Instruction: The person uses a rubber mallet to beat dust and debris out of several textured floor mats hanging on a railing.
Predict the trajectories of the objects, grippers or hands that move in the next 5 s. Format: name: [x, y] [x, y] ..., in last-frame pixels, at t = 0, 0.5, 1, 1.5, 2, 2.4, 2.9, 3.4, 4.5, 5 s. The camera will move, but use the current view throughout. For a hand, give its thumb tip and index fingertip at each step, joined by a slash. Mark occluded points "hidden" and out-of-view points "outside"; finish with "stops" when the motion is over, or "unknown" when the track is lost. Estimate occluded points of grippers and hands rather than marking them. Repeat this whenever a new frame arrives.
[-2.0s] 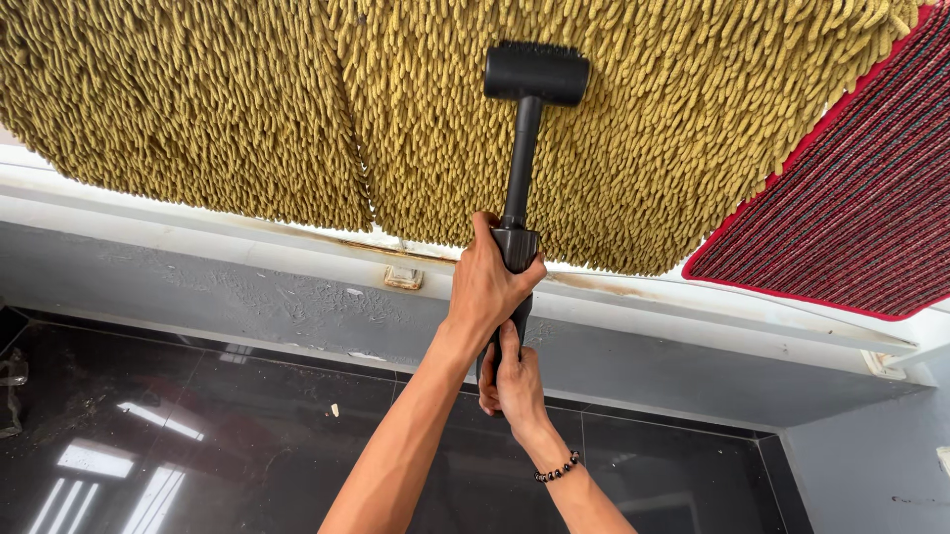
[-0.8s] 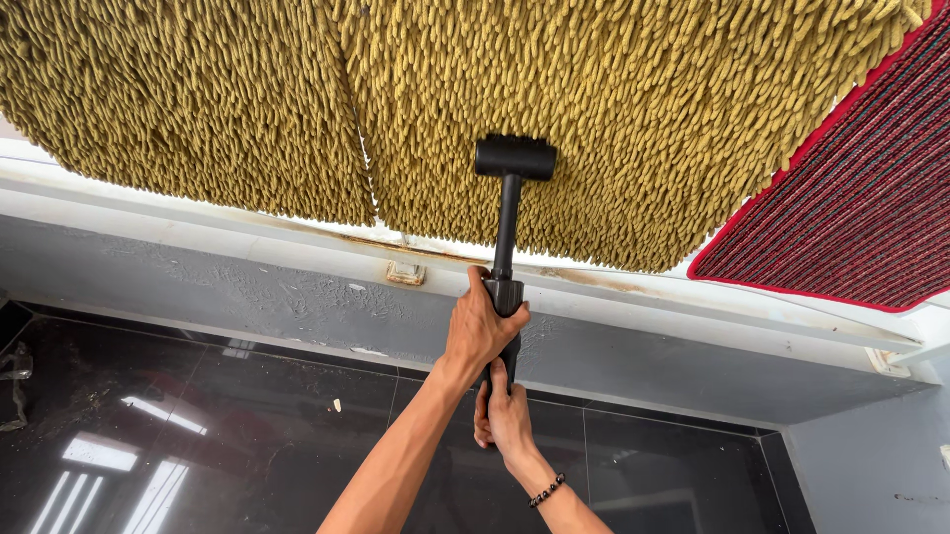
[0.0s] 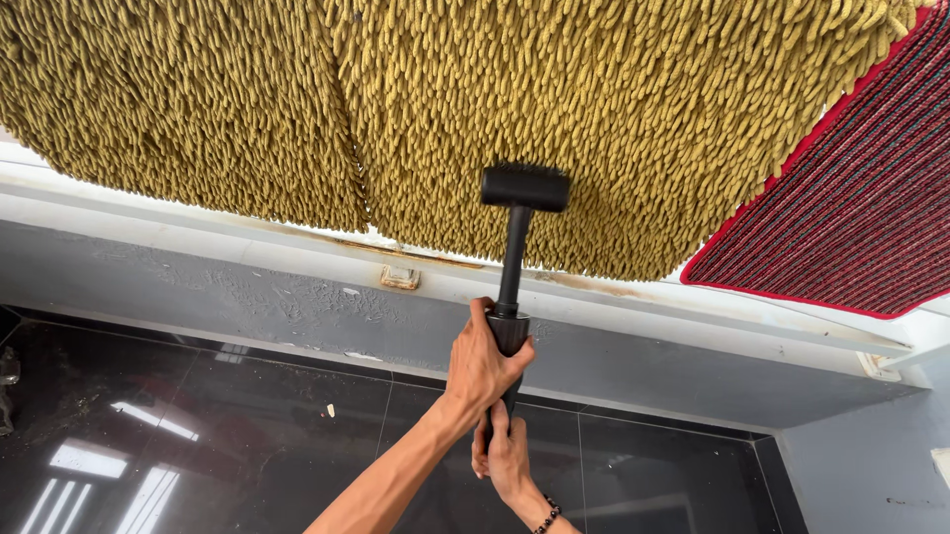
black handheld vacuum with brush head: [506, 309] [576, 187] [554, 227] [543, 251] [538, 269] [534, 280] [529, 291] [525, 300] [497, 227] [495, 177]
left hand: [531, 338]/[489, 300] [600, 230]/[551, 179] [579, 264]/[533, 223] [567, 287]/[524, 246] [561, 301]/[519, 265] [557, 313]/[518, 279] [550, 321]/[513, 294] [545, 328]/[510, 301] [525, 277]/[465, 217] [517, 230]/[473, 197]
right hand: [500, 399]/[488, 446] [566, 308]/[541, 371] [546, 324]/[528, 381] [535, 342]/[522, 397] [531, 353]/[518, 407] [530, 361]/[516, 414] [525, 368]/[512, 421] [522, 375]/[510, 429] [493, 340]/[475, 387] [489, 296]/[464, 356]

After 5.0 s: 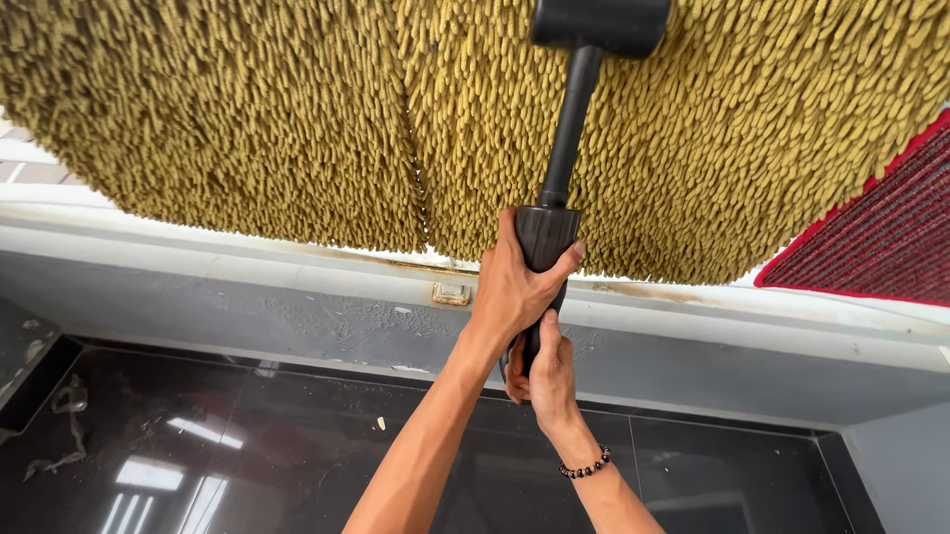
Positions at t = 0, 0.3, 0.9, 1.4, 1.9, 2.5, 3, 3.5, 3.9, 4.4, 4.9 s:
black handheld vacuum with brush head: [554, 194] [541, 215] [541, 245] [527, 277] [521, 289] [507, 256] [507, 162] [494, 192] [493, 214] [490, 238] [488, 262]
left hand: [582, 247]/[529, 214] [566, 262]/[520, 237] [565, 290]/[514, 255] [552, 315]/[510, 289] [546, 325]/[507, 306] [538, 314]/[487, 267] [542, 216]/[477, 175] [526, 244]/[473, 214] [524, 262]/[467, 232] [520, 281]/[474, 257] [516, 300]/[475, 281]
right hand: [552, 313]/[527, 373] [540, 324]/[518, 381] [539, 342]/[518, 394] [528, 364]/[511, 415] [524, 372]/[507, 419] [513, 365]/[488, 420] [514, 287]/[486, 354] [501, 309]/[480, 372] [501, 321]/[481, 382] [498, 336]/[480, 393] [494, 352]/[481, 406]

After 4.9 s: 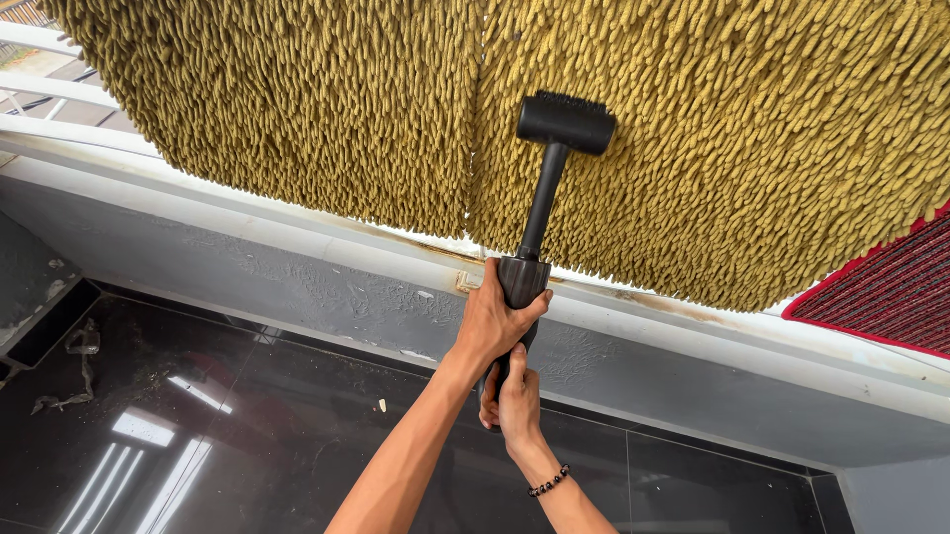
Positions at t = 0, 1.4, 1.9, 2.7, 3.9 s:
black handheld vacuum with brush head: [527, 255] [511, 251] [522, 167] [501, 213] [489, 269]
left hand: [550, 295]/[511, 272] [538, 299]/[494, 269] [550, 218]/[502, 191] [526, 256]/[482, 229] [512, 305]/[472, 290]
right hand: [520, 344]/[500, 395] [506, 361]/[478, 419] [516, 288]/[490, 349] [496, 313]/[476, 373] [485, 353]/[466, 401]

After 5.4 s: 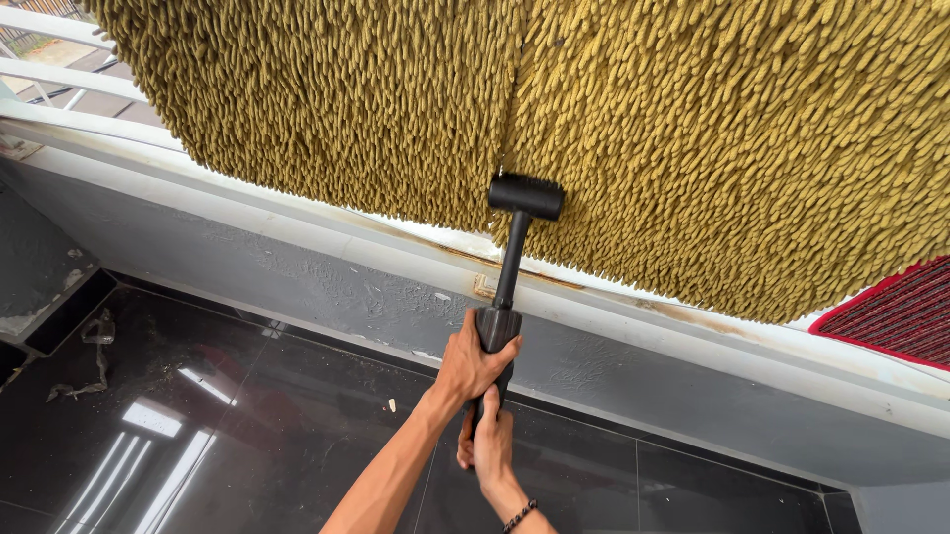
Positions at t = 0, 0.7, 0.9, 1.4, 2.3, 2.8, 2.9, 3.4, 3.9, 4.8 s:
black handheld vacuum with brush head: [502, 307] [583, 206] [611, 167] [584, 202] [557, 256] [546, 281] [544, 284] [536, 300] [552, 302] [627, 209]
left hand: [520, 341]/[483, 320] [605, 264]/[553, 220] [636, 224]/[573, 185] [608, 251]/[551, 220] [579, 294]/[531, 265] [567, 316]/[526, 293] [565, 320]/[518, 293] [556, 334]/[515, 310] [573, 344]/[527, 297] [648, 261]/[591, 227]
right hand: [497, 386]/[476, 434] [566, 326]/[525, 379] [592, 294]/[554, 353] [566, 308]/[537, 361] [543, 341]/[519, 390] [533, 359]/[512, 407] [533, 362]/[511, 410] [527, 376]/[508, 422] [538, 392]/[505, 430] [610, 320]/[575, 374]

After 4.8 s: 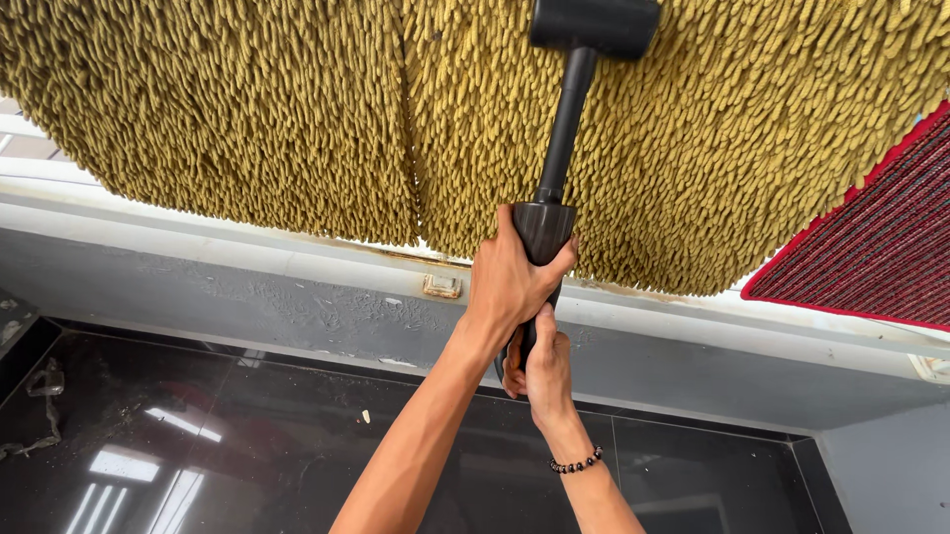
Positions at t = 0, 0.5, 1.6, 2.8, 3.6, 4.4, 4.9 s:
black handheld vacuum with brush head: [549, 194] [538, 227] [523, 278] [511, 302] [540, 287] [596, 196] [576, 228]
left hand: [574, 244]/[519, 216] [561, 269]/[509, 244] [546, 313]/[502, 294] [535, 335]/[493, 319] [561, 337]/[517, 295] [622, 248]/[566, 207] [600, 272]/[555, 239]
right hand: [548, 306]/[522, 364] [535, 326]/[514, 382] [520, 362]/[501, 412] [511, 379]/[497, 427] [535, 386]/[506, 430] [587, 312]/[562, 369] [570, 329]/[551, 386]

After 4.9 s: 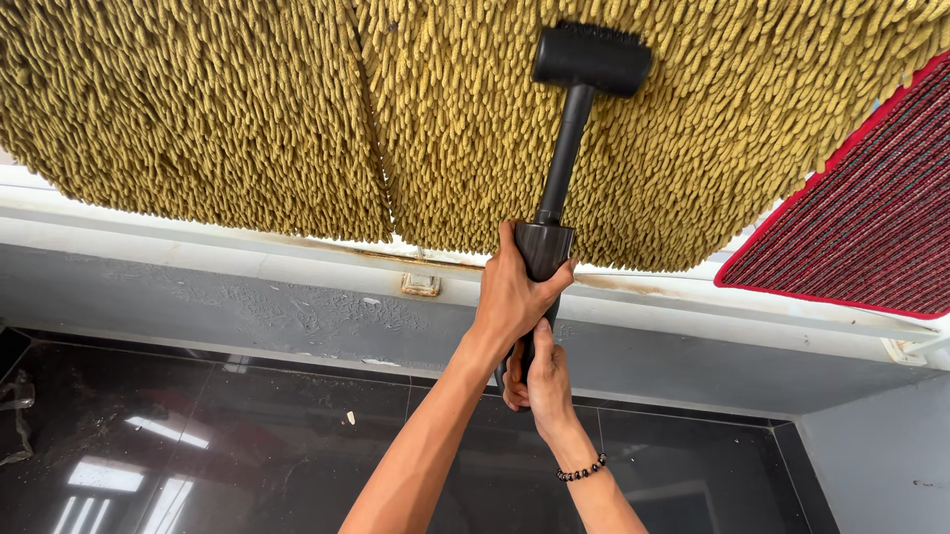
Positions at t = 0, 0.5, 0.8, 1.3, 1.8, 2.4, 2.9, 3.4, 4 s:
black handheld vacuum with brush head: [548, 218] [544, 234] [540, 244] [535, 257] [531, 270] [528, 282] [527, 288] [527, 303] [549, 258]
left hand: [572, 262]/[527, 230] [568, 277]/[526, 246] [565, 285]/[519, 251] [559, 297]/[515, 263] [558, 307]/[513, 277] [553, 318]/[512, 293] [553, 322]/[512, 294] [552, 336]/[509, 305] [575, 305]/[524, 260]
right hand: [544, 321]/[527, 380] [540, 331]/[524, 388] [534, 338]/[521, 395] [531, 347]/[516, 402] [528, 354]/[513, 408] [525, 362]/[514, 416] [527, 366]/[514, 416] [532, 383]/[523, 434] [549, 362]/[532, 420]

